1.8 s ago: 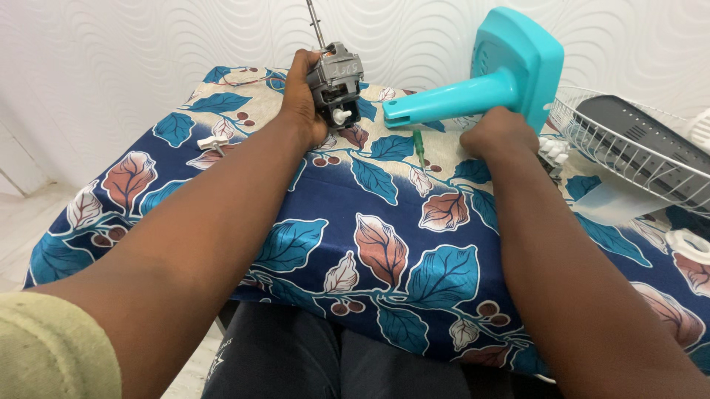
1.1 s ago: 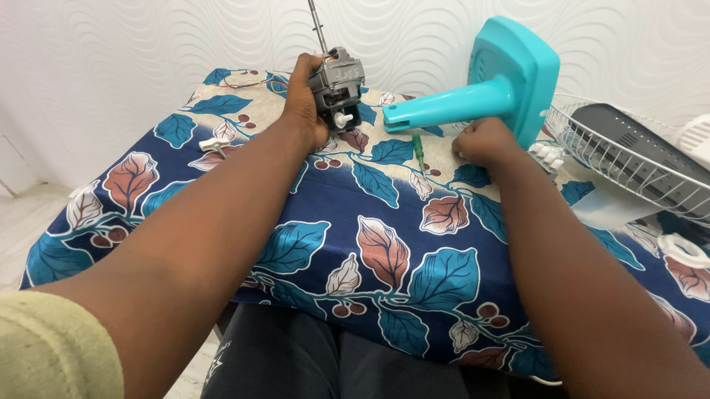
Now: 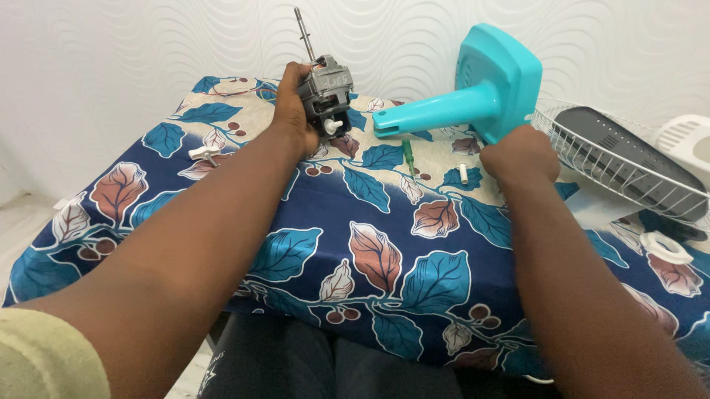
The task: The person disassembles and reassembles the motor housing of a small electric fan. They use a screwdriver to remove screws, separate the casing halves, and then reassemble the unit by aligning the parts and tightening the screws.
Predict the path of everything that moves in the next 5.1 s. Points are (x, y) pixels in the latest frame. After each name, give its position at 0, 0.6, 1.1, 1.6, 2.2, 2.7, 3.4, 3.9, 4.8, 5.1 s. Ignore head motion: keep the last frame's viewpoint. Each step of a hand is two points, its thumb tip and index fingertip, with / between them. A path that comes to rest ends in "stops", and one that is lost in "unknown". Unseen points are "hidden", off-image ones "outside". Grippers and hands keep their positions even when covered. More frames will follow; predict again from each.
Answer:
small white plastic pin: (463, 173) (463, 173) hidden hidden (394, 162) (391, 164) hidden hidden (384, 157) (384, 157)
green-handled screwdriver: (408, 156) (408, 156) (408, 156) (408, 156) (408, 156) hidden hidden (381, 147) (394, 157) (394, 157)
left hand: (307, 65)/(326, 71) (306, 65)/(324, 72) (293, 66)/(316, 73) (313, 70)/(339, 80) (315, 67)/(335, 70) (306, 66)/(326, 67) (309, 68)/(330, 72) (310, 67)/(334, 78) stops
right hand: (490, 157)/(512, 149) (487, 149)/(503, 142) (421, 156)/(437, 156) (419, 135)/(428, 136) (402, 155)/(413, 148) (386, 154)/(394, 150) (375, 160)/(382, 146) (377, 155)/(384, 141) (395, 150)/(402, 150) (398, 154)/(403, 147)

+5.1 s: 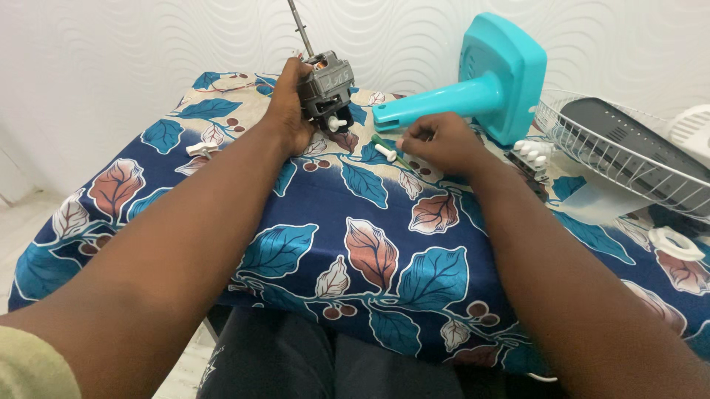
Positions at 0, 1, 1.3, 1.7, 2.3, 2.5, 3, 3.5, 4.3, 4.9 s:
small white plastic pin: (386, 152) (381, 149) (381, 151) (386, 136) (385, 150) stops
black plastic gearbox cover: (538, 191) (538, 191) (538, 191) (538, 191) (538, 191) (538, 191) (538, 191) (538, 191) (393, 122) (365, 116)
right hand: (400, 149)/(406, 142) (392, 148)/(398, 137) (407, 142)/(419, 138) (396, 146)/(397, 134) (428, 139)/(443, 140) (462, 138)/(482, 150) (475, 153)/(501, 166) (461, 148)/(473, 145) (385, 129)/(383, 113) (368, 116)/(370, 94)

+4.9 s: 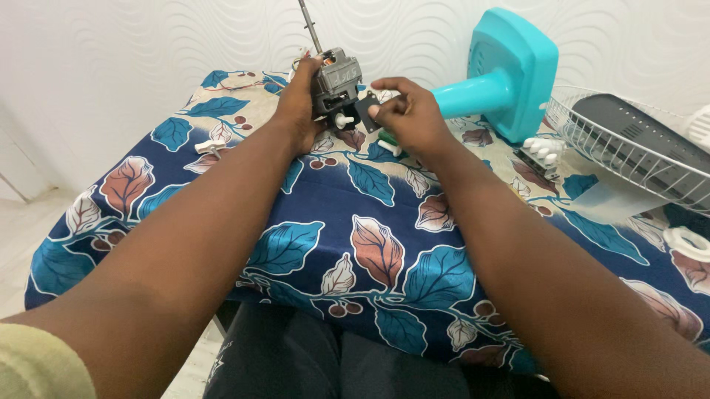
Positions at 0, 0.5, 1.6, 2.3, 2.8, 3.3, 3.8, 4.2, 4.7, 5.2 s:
black plastic gearbox cover: (368, 113) (359, 114) (346, 115) stops
left hand: (317, 58)/(334, 67) (317, 59)/(335, 66) (313, 57)/(337, 68) (314, 58)/(336, 70) (313, 57)/(335, 68) (336, 64)/(343, 79) (345, 115)/(346, 94) (345, 115)/(337, 87) (343, 114)/(336, 87) (345, 112)/(343, 91)
right hand: (372, 113)/(374, 91) (372, 112)/(376, 102) (354, 130)/(363, 116) (348, 133)/(355, 110) (348, 132)/(358, 108) (352, 132)/(362, 110) (386, 122)/(381, 110) (413, 118)/(412, 113) (394, 139)/(406, 142) (394, 128)/(400, 125)

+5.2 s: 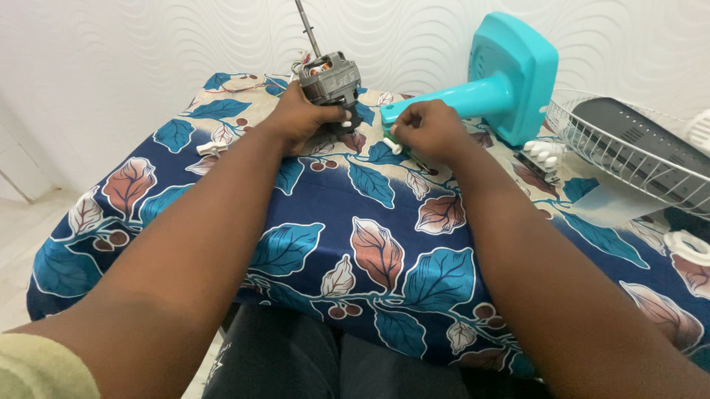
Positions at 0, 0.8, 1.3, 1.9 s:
grey metal fan motor: (331, 83) (336, 72) (356, 100) (355, 104)
left hand: (347, 115)/(344, 94) (338, 101)/(323, 73) (351, 117)/(334, 104) (346, 118)/(338, 99)
right hand: (395, 131)/(401, 128) (378, 123)/(386, 97) (370, 131)/(380, 82) (372, 131)/(380, 98)

